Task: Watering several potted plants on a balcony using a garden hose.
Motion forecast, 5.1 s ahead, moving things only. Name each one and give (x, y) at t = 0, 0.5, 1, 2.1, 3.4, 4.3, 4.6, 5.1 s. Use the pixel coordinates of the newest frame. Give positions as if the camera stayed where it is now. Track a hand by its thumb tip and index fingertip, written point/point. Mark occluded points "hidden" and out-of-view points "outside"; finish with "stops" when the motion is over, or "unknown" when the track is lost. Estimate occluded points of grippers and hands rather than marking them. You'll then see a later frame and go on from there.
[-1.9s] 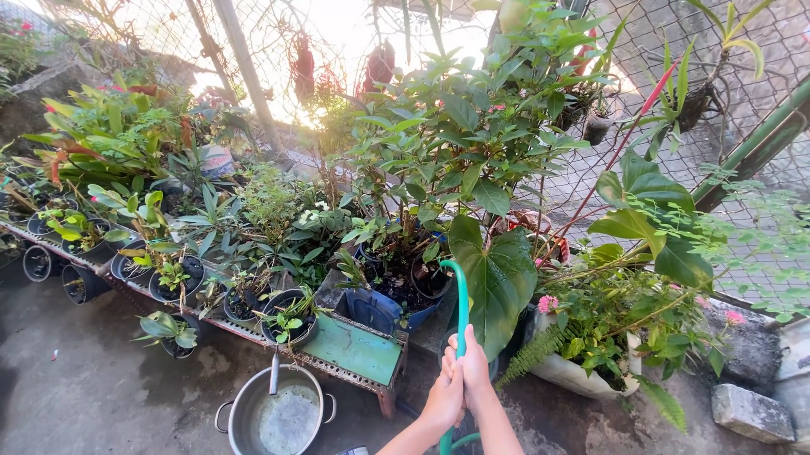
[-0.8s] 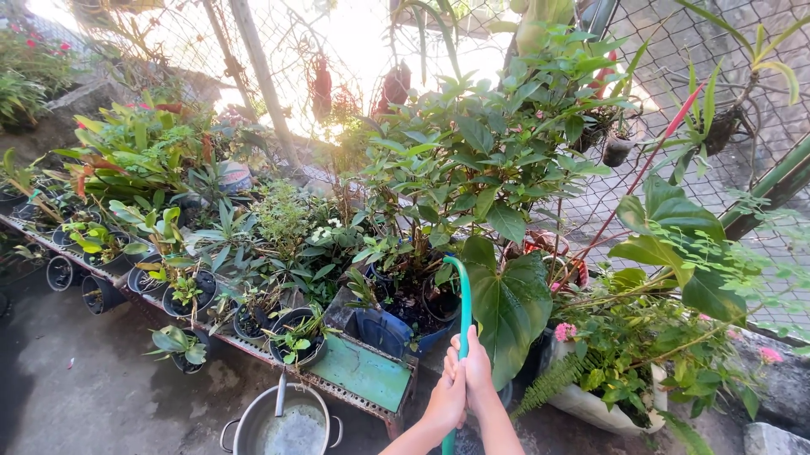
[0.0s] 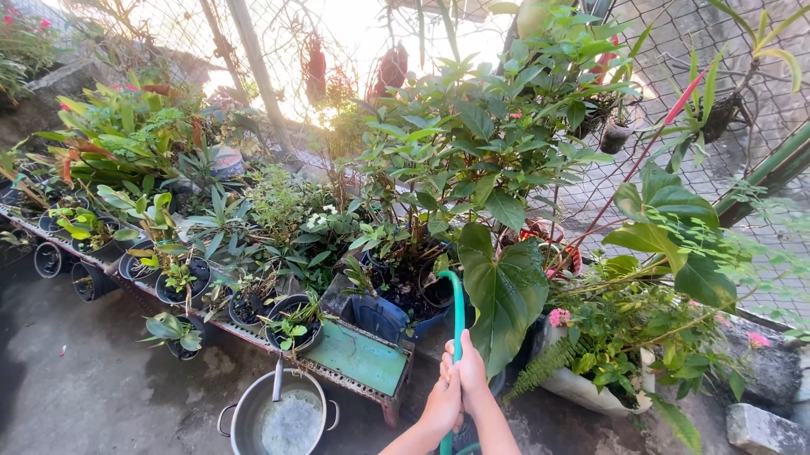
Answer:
green garden hose: (458, 321) (439, 327) (435, 326) (416, 298) (413, 295) (413, 294) (409, 293) (406, 294)
left hand: (454, 367)/(467, 380) (443, 380)/(448, 373) (435, 366)/(442, 361) (425, 341)/(428, 333) (421, 338)/(416, 326) (422, 340)/(423, 336) stops
right hand: (467, 330)/(452, 352) (448, 339)/(436, 367) (442, 332)/(430, 355) (428, 305)/(420, 329) (425, 303)/(416, 328) (423, 302)/(414, 325) stops

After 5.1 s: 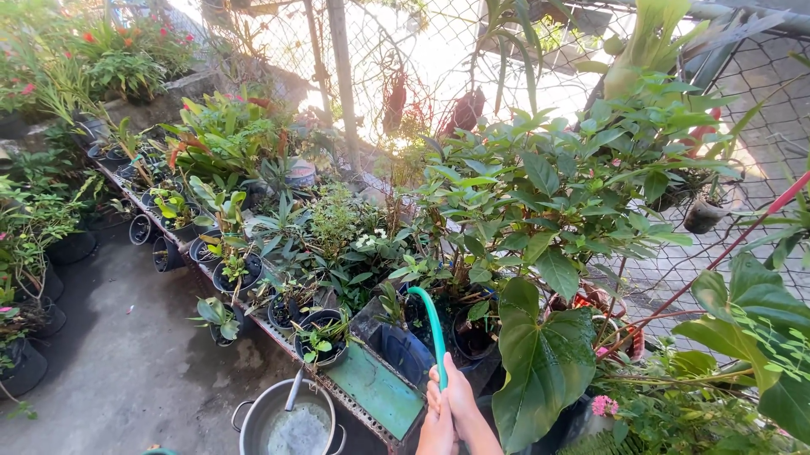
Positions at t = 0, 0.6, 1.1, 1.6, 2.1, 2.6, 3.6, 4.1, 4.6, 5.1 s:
left hand: (444, 392)/(447, 385) (443, 394)/(447, 386) (443, 397)/(447, 389) (445, 399)/(453, 392) (448, 400)/(455, 393) (445, 400)/(451, 390) (442, 401)/(444, 391) (442, 400)/(449, 394) (447, 403)/(445, 389) (426, 403)/(424, 385)
right hand: (449, 353)/(436, 378) (448, 352)/(435, 377) (449, 358)/(436, 383) (452, 360)/(439, 385) (454, 360)/(441, 384) (451, 361)/(439, 386) (448, 361)/(436, 387) (447, 361)/(435, 387) (455, 364)/(440, 389) (437, 366)/(418, 390)

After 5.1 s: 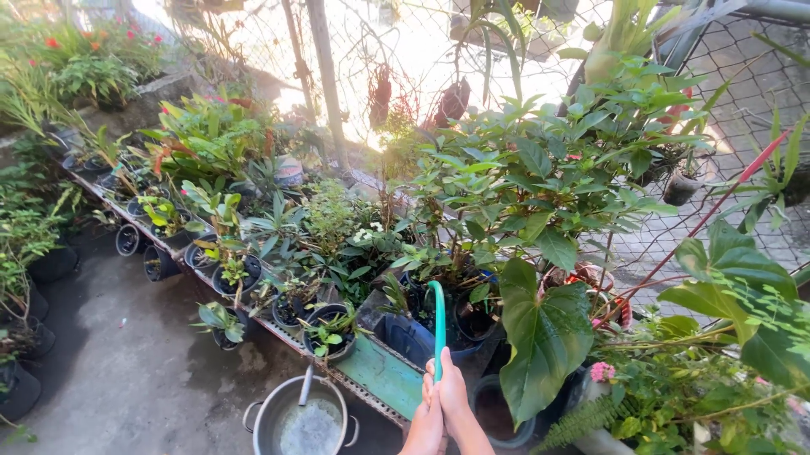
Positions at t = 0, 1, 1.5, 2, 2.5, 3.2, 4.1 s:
green garden hose: (440, 334) (398, 328) (407, 283) (426, 283) (431, 299) (436, 296) (435, 289)
left hand: (435, 385)/(431, 369) (377, 381)/(398, 381) (397, 329)/(415, 355) (420, 326)/(436, 338) (425, 341)/(442, 344) (430, 344)/(437, 337) (430, 339)/(431, 329)
right hand: (446, 347)/(430, 371) (400, 342)/(382, 368) (411, 293)/(397, 316) (431, 291)/(417, 313) (434, 302)/(422, 324) (440, 303)/(427, 325) (439, 298)/(426, 322)

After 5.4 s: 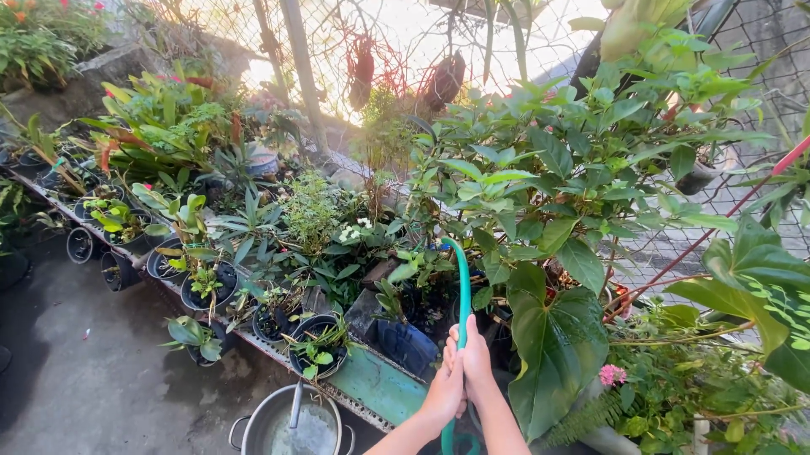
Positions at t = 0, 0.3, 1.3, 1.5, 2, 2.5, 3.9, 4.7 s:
green garden hose: (464, 301) (467, 307) (475, 308) (479, 303) (482, 301) (479, 299) (471, 297) (472, 295)
right hand: (472, 316)/(454, 339) (473, 319)/(455, 341) (481, 321)/(463, 343) (486, 317)/(468, 339) (490, 314)/(470, 336) (486, 313)/(468, 336) (478, 311)/(460, 334) (479, 307)/(462, 331)

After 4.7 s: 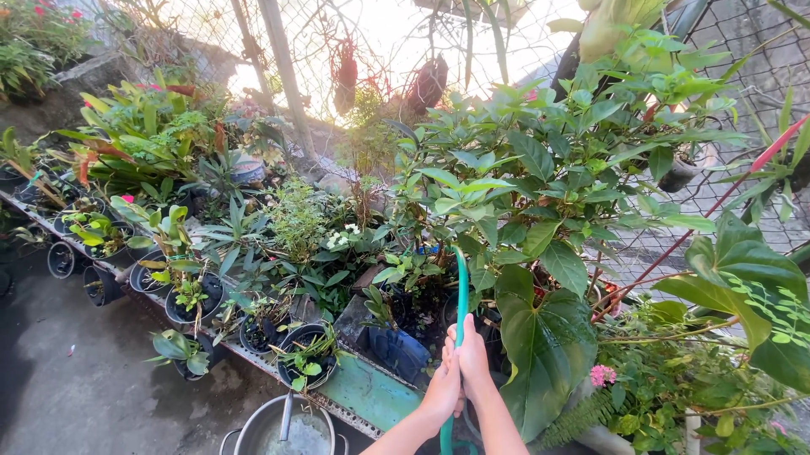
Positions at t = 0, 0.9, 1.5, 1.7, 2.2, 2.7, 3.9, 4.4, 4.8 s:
green garden hose: (462, 302) (471, 312) (483, 338) (479, 343) (484, 354) (486, 353) (434, 373) (440, 365) (439, 353)
left hand: (451, 352)/(466, 371) (458, 357)/(473, 372) (465, 392)/(478, 396) (467, 399)/(479, 428) (466, 411)/(473, 396) (467, 408)/(484, 418) (422, 433)/outside (427, 422)/(448, 445) (431, 407)/(447, 433)
right hand: (470, 314)/(453, 339) (479, 319)/(460, 344) (490, 352)/(468, 377) (487, 361)/(466, 387) (492, 376)/(470, 403) (494, 377)/(471, 404) (440, 390)/(422, 422) (446, 380)/(426, 410) (446, 369)/(430, 401)

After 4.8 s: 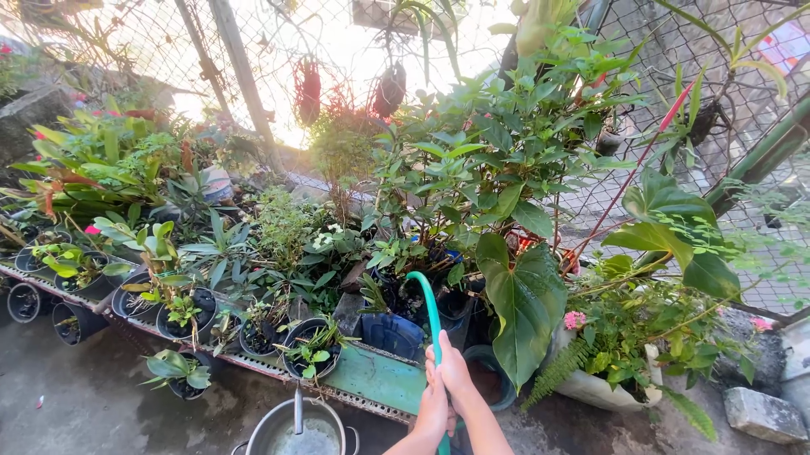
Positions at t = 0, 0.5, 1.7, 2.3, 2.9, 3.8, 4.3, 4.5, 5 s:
green garden hose: (434, 320) (434, 314) (444, 319) (452, 329) (456, 335) (416, 304) (454, 275) (460, 270) (468, 280)
left hand: (434, 369)/(451, 389) (433, 364)/(451, 379) (436, 362)/(458, 386) (450, 375)/(468, 399) (449, 376)/(462, 406) (425, 349)/(444, 362) (444, 318)/(459, 337) (454, 307)/(466, 313) (459, 314)/(473, 331)
right hand: (443, 330)/(433, 359) (442, 325)/(431, 352) (453, 327)/(439, 353) (461, 337)/(450, 364) (464, 341)/(453, 367) (428, 311)/(422, 338) (460, 283)/(447, 306) (468, 272)/(455, 294) (476, 278)/(464, 299)

